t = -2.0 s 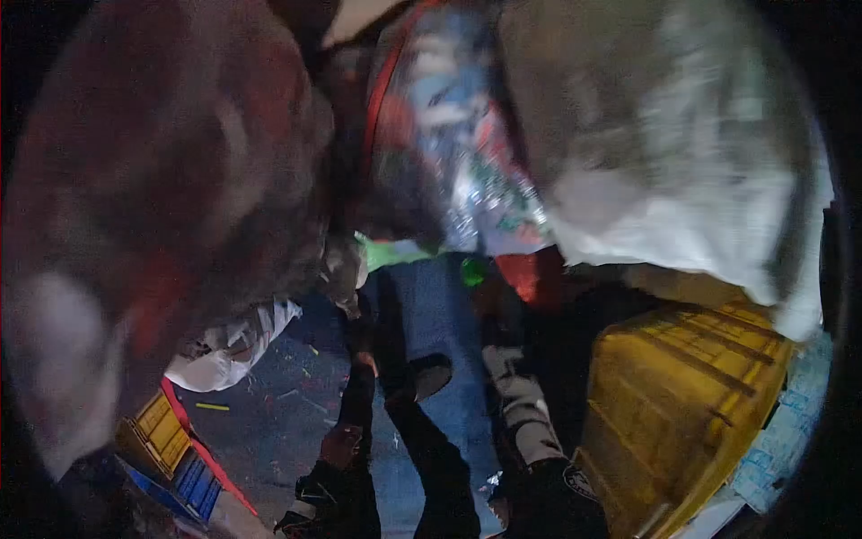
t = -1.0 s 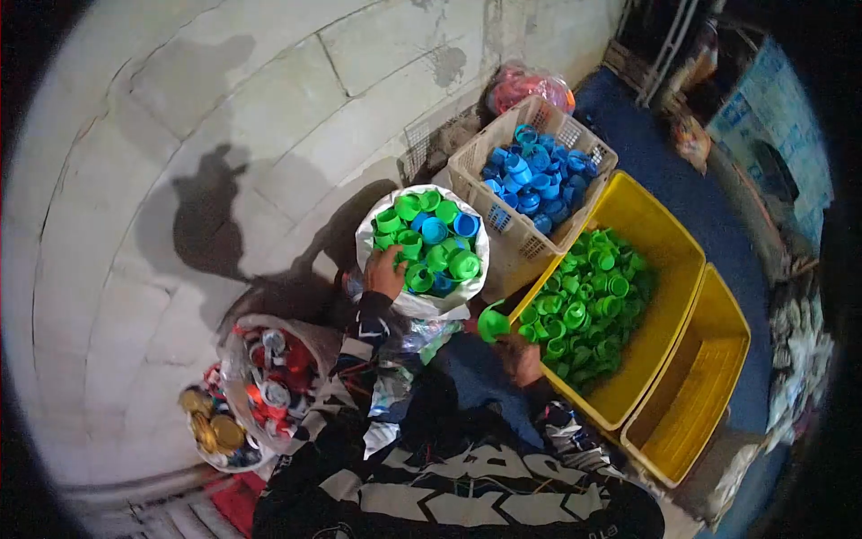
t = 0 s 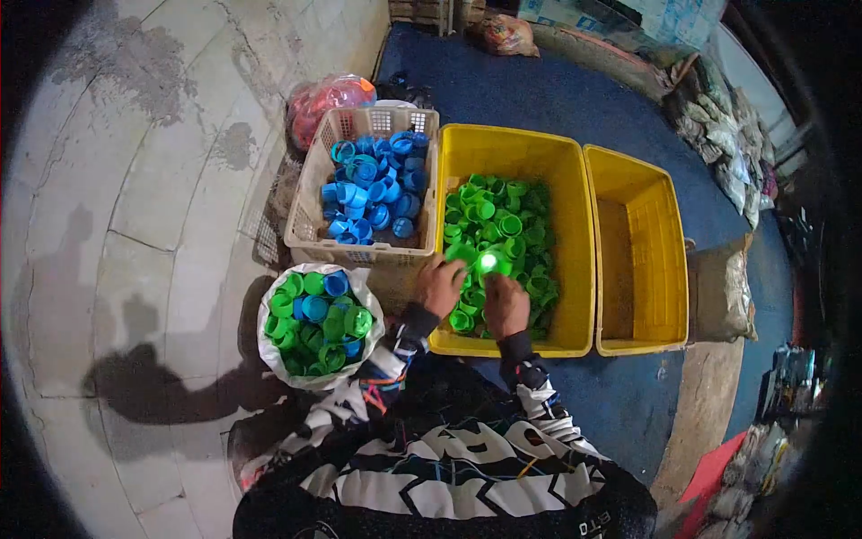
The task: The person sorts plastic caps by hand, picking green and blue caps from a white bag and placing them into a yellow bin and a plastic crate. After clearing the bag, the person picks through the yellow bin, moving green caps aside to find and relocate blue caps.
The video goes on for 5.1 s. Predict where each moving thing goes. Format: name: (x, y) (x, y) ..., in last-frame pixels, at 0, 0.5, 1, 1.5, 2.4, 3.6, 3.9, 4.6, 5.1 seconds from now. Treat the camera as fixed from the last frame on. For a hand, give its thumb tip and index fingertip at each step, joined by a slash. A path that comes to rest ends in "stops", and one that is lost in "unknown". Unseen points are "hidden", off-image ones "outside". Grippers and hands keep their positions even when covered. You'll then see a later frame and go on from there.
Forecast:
light blue cap: (315, 309) (315, 309) (311, 304) (314, 297) (322, 282) hidden hidden hidden hidden
bunch of green caps: hidden hidden hidden hidden hidden hidden (329, 322) (300, 337) (310, 352)
left hand: (462, 275)/(461, 263) (402, 302)/(394, 293) (323, 313)/(318, 305) (323, 304)/(314, 306) (325, 296)/(317, 293) (303, 318)/(291, 311) (335, 332)/(318, 316) (314, 344)/(292, 325) (310, 357)/(307, 340)
right hand: (490, 284)/(494, 275) (472, 283)/(473, 269) (381, 304)/(374, 297) (347, 284)/(343, 280) (356, 298)/(355, 287) (381, 327)/(380, 318) (370, 329)/(367, 305) (355, 333)/(354, 300) (344, 343)/(347, 302)

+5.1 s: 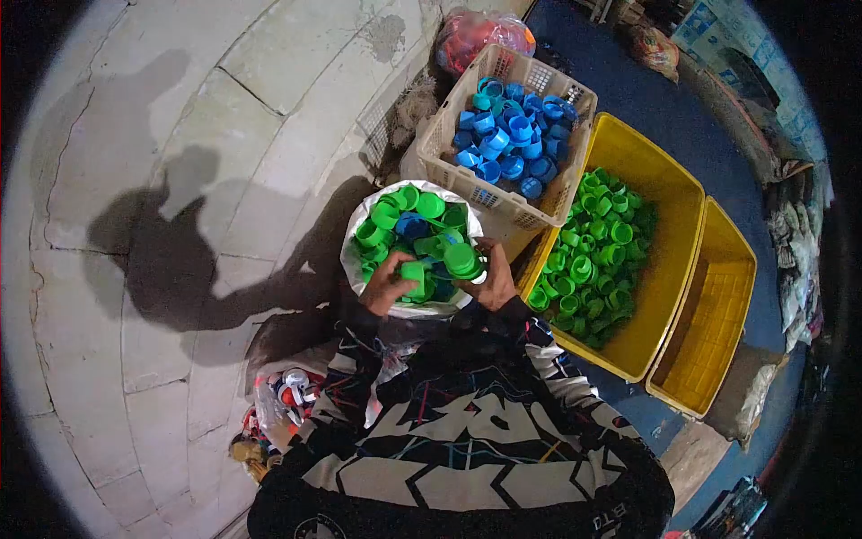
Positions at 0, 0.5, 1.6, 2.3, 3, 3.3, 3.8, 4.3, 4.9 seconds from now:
bunch of green caps: (414, 278) (431, 269) (441, 285) (565, 265) (682, 217) hidden hidden hidden hidden
large green cap: (462, 260) (458, 264) (474, 280) (604, 288) (694, 243) hidden hidden hidden hidden
left hand: (413, 283)/(414, 263) (443, 283)/(437, 255) (430, 279)/(438, 272) (554, 256)/(568, 254) (679, 207)/(681, 207) (627, 234)/(613, 230) (554, 296)/(554, 296) (408, 238)/(406, 215) (409, 234)/(409, 223)
right hand: (458, 282)/(478, 241) (451, 287)/(455, 245) (482, 299)/(484, 255) (603, 299)/(611, 282) (686, 246)/(699, 251) (642, 278)/(655, 277) (595, 296)/(602, 287) (481, 281)/(487, 269) (461, 280)/(466, 263)

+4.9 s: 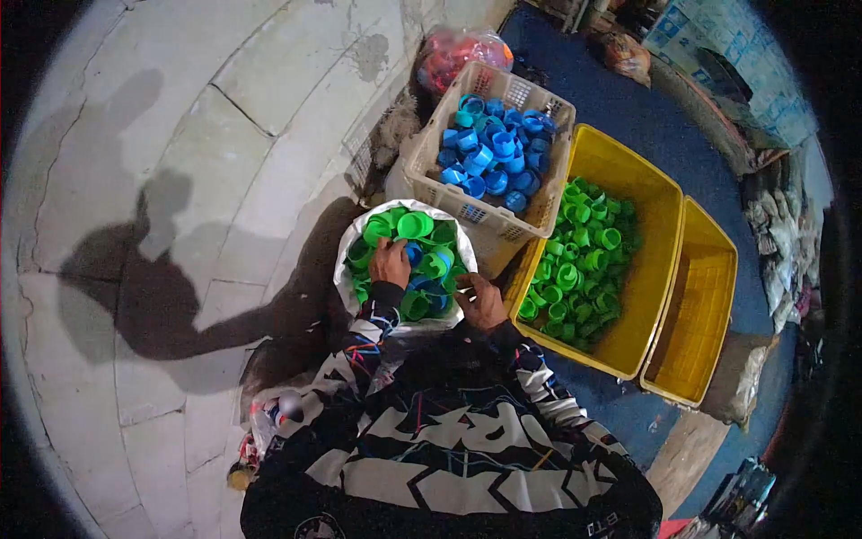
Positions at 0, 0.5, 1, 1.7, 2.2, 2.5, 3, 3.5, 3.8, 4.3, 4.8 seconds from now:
dark blue cap: (411, 251) (416, 288) (482, 260) (475, 285) (455, 283) (460, 284) (504, 252) (528, 197) (533, 159) hidden hidden
bunch of blue caps: hidden hidden (397, 272) (403, 288) (378, 271) (411, 264) (457, 238) (496, 165) (505, 132) hidden hidden
left hand: (401, 253)/(402, 242) (414, 291)/(402, 274) (399, 273)/(396, 265) (403, 292)/(409, 283) (353, 278)/(359, 263) (382, 266)/(393, 256) (439, 237)/(450, 228) (477, 169)/(492, 166) (486, 134)/(491, 136) (376, 214)/(377, 207) (355, 300)/(349, 297)
right hand: (457, 295)/(461, 278) (423, 285)/(421, 274) (486, 260)/(484, 256) (481, 283)/(481, 278) (459, 286)/(457, 283) (464, 283)/(460, 277) (508, 256)/(504, 242) (535, 203)/(532, 205) (548, 159)/(543, 159) (503, 254)/(504, 246) (377, 245)/(379, 232)

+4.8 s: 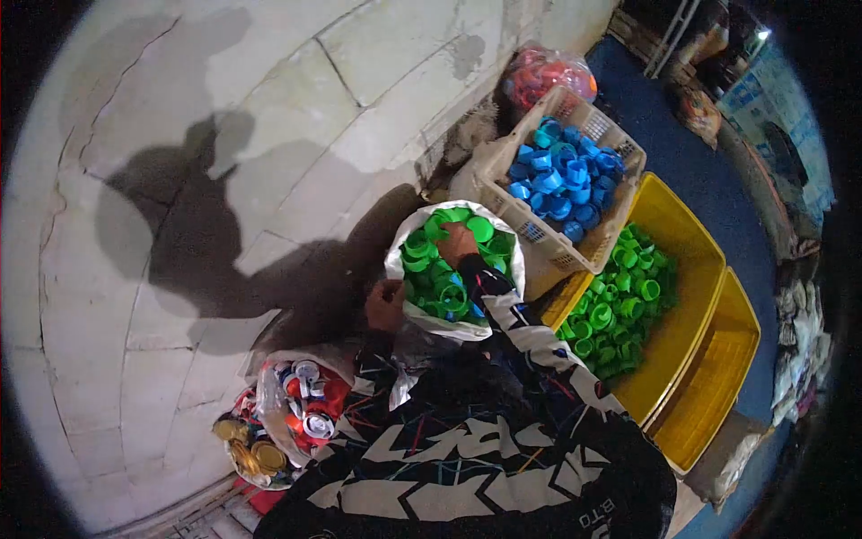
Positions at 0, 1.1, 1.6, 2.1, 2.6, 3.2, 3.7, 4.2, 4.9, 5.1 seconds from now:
green cap: hidden (406, 229) (404, 231) (461, 257) (588, 314) hidden hidden hidden hidden hidden
green cap with tab: (438, 232) (517, 301) (512, 307) (527, 309) (600, 354) hidden hidden hidden hidden hidden
left hand: (404, 286)/(398, 282) (406, 263)/(412, 254) (413, 256)/(408, 250) (447, 261)/(444, 259) (581, 345)/(582, 336) (623, 310)/(624, 291) (558, 325)/(550, 313) (467, 320)/(453, 311) (467, 315)/(456, 306) (468, 273)/(450, 266)
right hand: (437, 239)/(442, 227) (512, 316)/(518, 311) (508, 322)/(515, 316) (519, 330)/(523, 322) (590, 368)/(594, 361) (644, 326)/(652, 313) (589, 328)/(591, 317) (508, 300)/(499, 286) (484, 276)/(481, 259) (480, 281)/(479, 259)

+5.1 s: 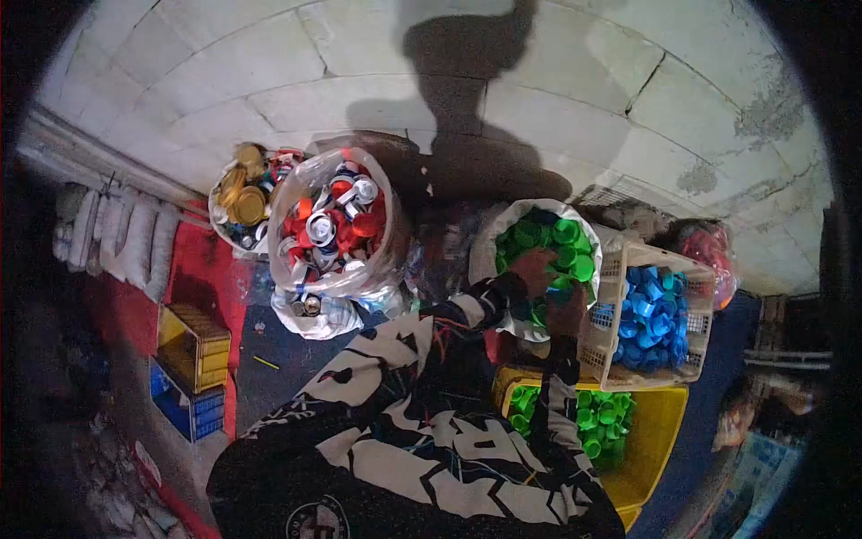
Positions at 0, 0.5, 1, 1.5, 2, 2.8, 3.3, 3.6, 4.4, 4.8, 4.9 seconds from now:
light blue cap: hidden hidden (557, 319) (548, 327) (550, 326) (550, 279) (555, 241) (532, 235) (519, 245) (561, 281) (567, 304)
wide green cap: hidden hidden hidden hidden hidden (565, 305) (573, 310) (586, 272) hidden hidden hidden
dark blue cap: hidden hidden hidden hidden hidden hidden hidden hidden (551, 290) (575, 312) (575, 325)
left hand: (560, 278)/(554, 259) (561, 293)/(558, 283) (565, 283)/(562, 275) (534, 322)/(558, 308) (527, 350)/(551, 326) (551, 282)/(553, 276) (554, 249)/(552, 242) (528, 241)/(529, 235) (515, 256)/(516, 248) (549, 298)/(552, 284) (555, 314)/(559, 306)
right hand: (550, 294)/(567, 282) (543, 304)/(571, 284) (544, 322)/(569, 308) (536, 336)/(557, 329) (538, 334)/(577, 318) (552, 313)/(586, 301) (558, 315)/(589, 311) (570, 291)/(605, 295) (538, 298)/(561, 280) (561, 321)/(571, 326) (563, 338)/(569, 341)

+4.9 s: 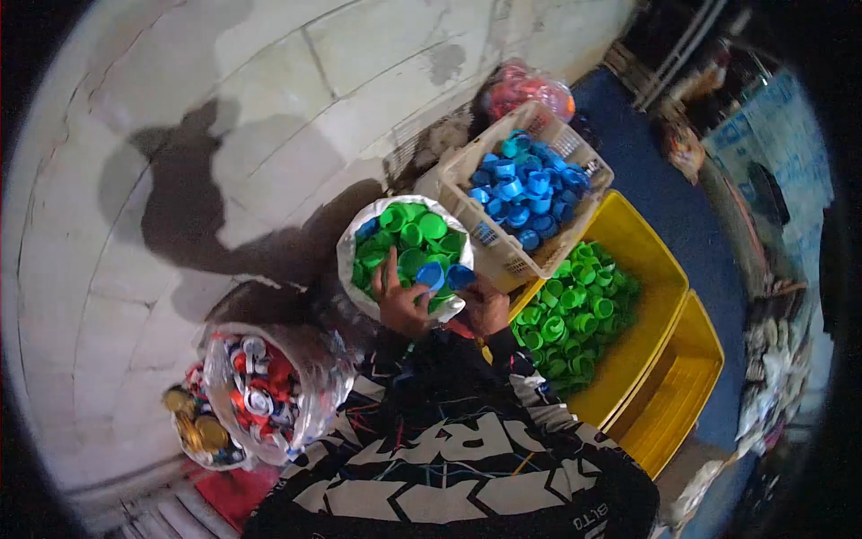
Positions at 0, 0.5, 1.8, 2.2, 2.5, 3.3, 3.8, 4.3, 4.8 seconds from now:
light blue cap: (430, 276) (501, 256) hidden hidden hidden hidden hidden hidden hidden
dark blue cap: (459, 276) (523, 265) hidden hidden hidden hidden hidden hidden hidden
bunch of green caps: hidden hidden hidden (355, 261) (355, 263) (359, 267) (427, 273) (543, 323) hidden
pair of green caps: hidden hidden hidden (436, 263) (443, 263) (445, 270) (490, 271) (579, 339) hidden
left hand: (430, 293)/(426, 285) (493, 273)/(496, 269) (402, 264)/(401, 255) (360, 287)/(369, 278) (379, 289)/(374, 276) (369, 274)/(364, 268) (420, 264)/(422, 262) (546, 319)/(549, 319) (599, 282)/(596, 271)
right hand: (461, 295)/(469, 290) (525, 287)/(528, 284) (462, 305)/(464, 293) (430, 287)/(426, 273) (442, 284)/(434, 269) (451, 298)/(433, 280) (499, 288)/(503, 271) (577, 351)/(581, 352) (623, 314)/(627, 312)

